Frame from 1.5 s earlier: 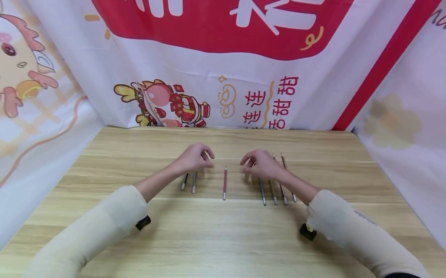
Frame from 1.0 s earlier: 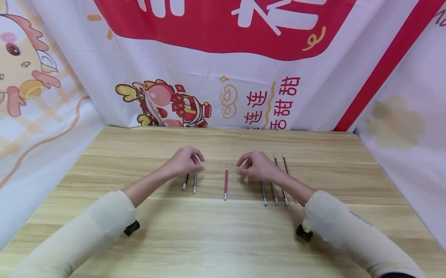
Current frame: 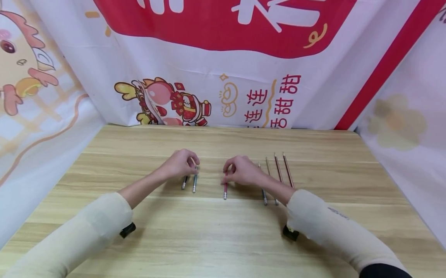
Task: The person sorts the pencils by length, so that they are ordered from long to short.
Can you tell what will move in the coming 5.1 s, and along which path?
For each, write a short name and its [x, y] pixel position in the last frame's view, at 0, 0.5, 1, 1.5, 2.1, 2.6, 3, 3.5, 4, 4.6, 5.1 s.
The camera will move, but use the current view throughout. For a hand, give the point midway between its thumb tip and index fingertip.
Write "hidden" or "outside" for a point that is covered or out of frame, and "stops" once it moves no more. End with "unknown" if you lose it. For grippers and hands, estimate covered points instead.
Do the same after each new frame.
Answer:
red pencil: [226, 183] [231, 182] [233, 181] [235, 180] [236, 181] [240, 180] [242, 179] [246, 179] [252, 179] [254, 180] [255, 183]
light blue pencil: [196, 178] [196, 178] [196, 177] [197, 178] [197, 178] [198, 178] [199, 176] [200, 177] [201, 175] [202, 174] [209, 175]
left hand: [195, 169] [196, 170] [196, 172] [197, 173] [197, 173] [198, 172] [200, 172] [200, 171] [200, 170] [205, 169] [212, 169]
right hand: [219, 178] [222, 177] [224, 175] [226, 174] [227, 175] [231, 173] [233, 173] [238, 172] [242, 172] [244, 172] [246, 174]

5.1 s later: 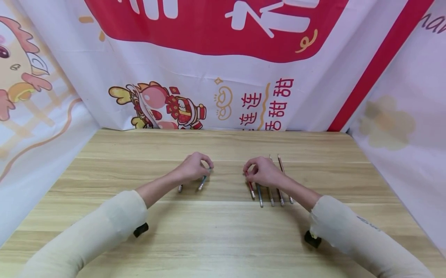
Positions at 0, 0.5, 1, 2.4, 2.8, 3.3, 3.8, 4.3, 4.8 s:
light blue pencil: [205, 178] [215, 180] [223, 182] [235, 187] [239, 188] stops
left hand: [208, 172] [218, 172] [224, 174] [235, 179] [238, 181] stops

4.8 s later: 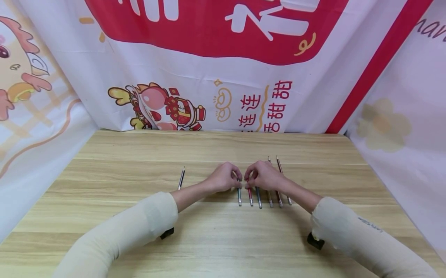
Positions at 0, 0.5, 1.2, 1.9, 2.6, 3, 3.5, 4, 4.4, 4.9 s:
black pencil: [181, 178] [181, 178] [181, 178] [181, 180] [181, 180] [182, 179] [186, 178] [192, 178] [202, 180] [214, 184]
left hand: [239, 183] [229, 177] [199, 170] [183, 175] [182, 175] [184, 173] [188, 173] [193, 172] [202, 173] [213, 177]
right hand: [242, 183] [241, 179] [233, 183] stops

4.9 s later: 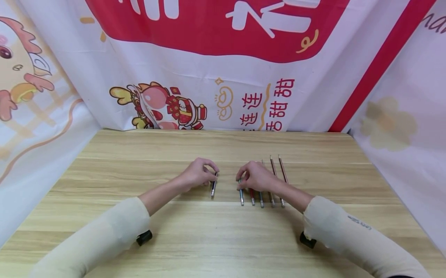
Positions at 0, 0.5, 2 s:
black pencil: [215, 183] [220, 186] [229, 189]
left hand: [214, 176] [220, 179] [228, 183]

